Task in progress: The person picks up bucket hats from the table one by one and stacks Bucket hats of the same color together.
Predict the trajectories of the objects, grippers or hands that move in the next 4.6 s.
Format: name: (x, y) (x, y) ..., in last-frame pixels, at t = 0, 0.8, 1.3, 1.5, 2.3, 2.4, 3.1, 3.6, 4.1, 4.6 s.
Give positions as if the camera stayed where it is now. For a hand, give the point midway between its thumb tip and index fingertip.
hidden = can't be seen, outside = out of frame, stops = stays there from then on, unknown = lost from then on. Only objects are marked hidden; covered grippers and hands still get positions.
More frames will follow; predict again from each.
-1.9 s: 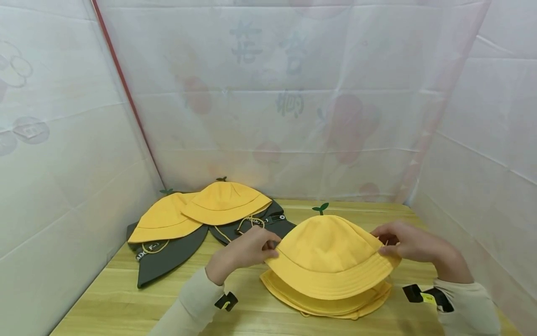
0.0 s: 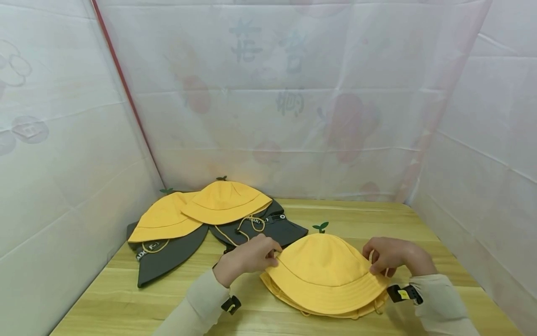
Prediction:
left hand: (285, 265) (285, 264) (286, 266) (292, 266) (295, 276) stops
right hand: (375, 273) (375, 274) (366, 264) (353, 257) (347, 265) stops

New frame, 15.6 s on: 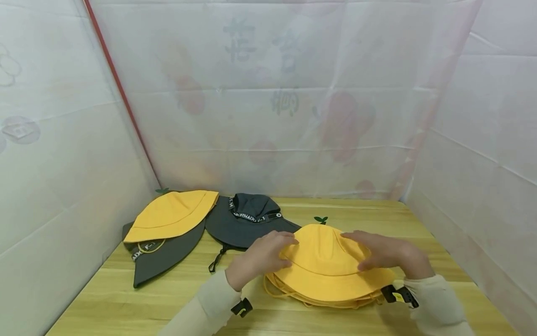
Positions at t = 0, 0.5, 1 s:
right hand: (357, 257) (349, 268) unknown

